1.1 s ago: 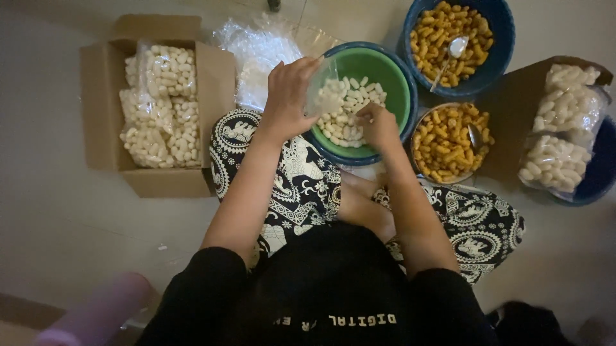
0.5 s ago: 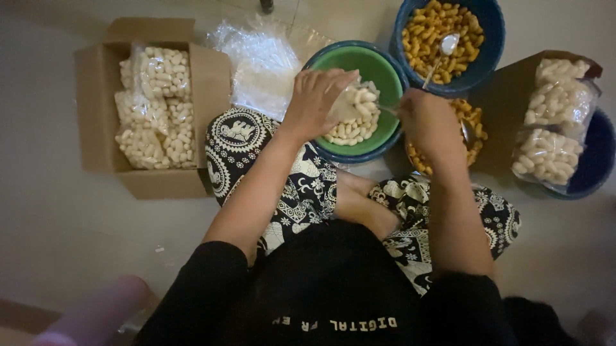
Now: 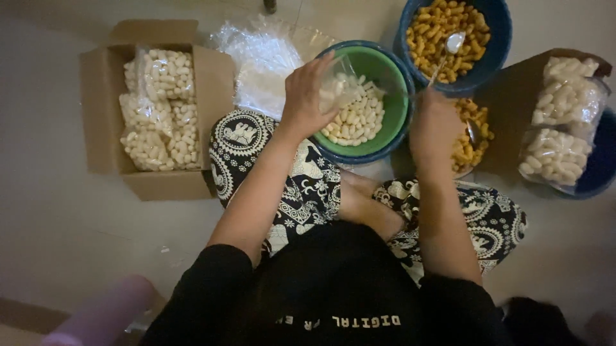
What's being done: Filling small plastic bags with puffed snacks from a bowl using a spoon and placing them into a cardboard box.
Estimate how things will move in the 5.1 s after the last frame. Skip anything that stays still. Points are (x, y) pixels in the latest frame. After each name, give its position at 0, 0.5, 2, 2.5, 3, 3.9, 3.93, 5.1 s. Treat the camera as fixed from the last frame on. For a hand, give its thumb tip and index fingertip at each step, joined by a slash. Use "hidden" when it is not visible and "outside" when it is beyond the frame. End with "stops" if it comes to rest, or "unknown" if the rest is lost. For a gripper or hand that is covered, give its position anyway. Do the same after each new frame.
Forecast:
small clear plastic bag of white puffs: (337, 85) (329, 82) (333, 85) (332, 81) (344, 95) (331, 83) (332, 83) (352, 100)
metal spoon: (402, 91) (355, 115) (381, 100) (362, 117) (411, 100) (371, 90) (372, 92) (388, 99)
left hand: (343, 105)/(331, 55) (335, 101)/(317, 52) (342, 111)/(319, 55) (339, 104)/(317, 56) (347, 116)/(343, 68) (339, 102)/(314, 54) (339, 103)/(316, 53) (354, 122)/(354, 75)
right hand: (422, 99)/(421, 104) (361, 123)/(354, 124) (401, 111)/(399, 103) (368, 121)/(368, 120) (433, 104)/(431, 104) (387, 111)/(381, 97) (381, 109)/(376, 99) (407, 108)/(405, 105)

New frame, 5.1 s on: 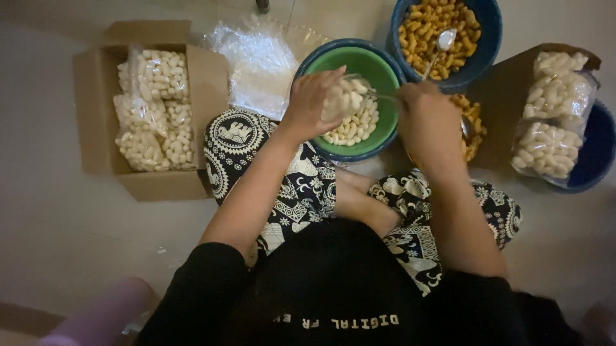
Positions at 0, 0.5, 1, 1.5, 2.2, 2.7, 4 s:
small clear plastic bag of white puffs: (345, 97) (341, 92) (348, 105) (328, 90) (320, 82) (330, 83) (305, 90)
metal spoon: (379, 95) (365, 94) (361, 106) (413, 73) (350, 119) (386, 110) (399, 92)
left hand: (347, 119)/(345, 73) (347, 115)/(333, 59) (354, 121)/(353, 90) (335, 91)/(328, 64) (328, 90)/(317, 62) (337, 97)/(327, 64) (300, 80)/(301, 50)
right hand: (398, 104)/(396, 101) (383, 96)/(379, 93) (375, 107)/(367, 107) (448, 89)/(445, 83) (361, 120)/(356, 119) (406, 113)/(404, 110) (415, 98)/(412, 96)

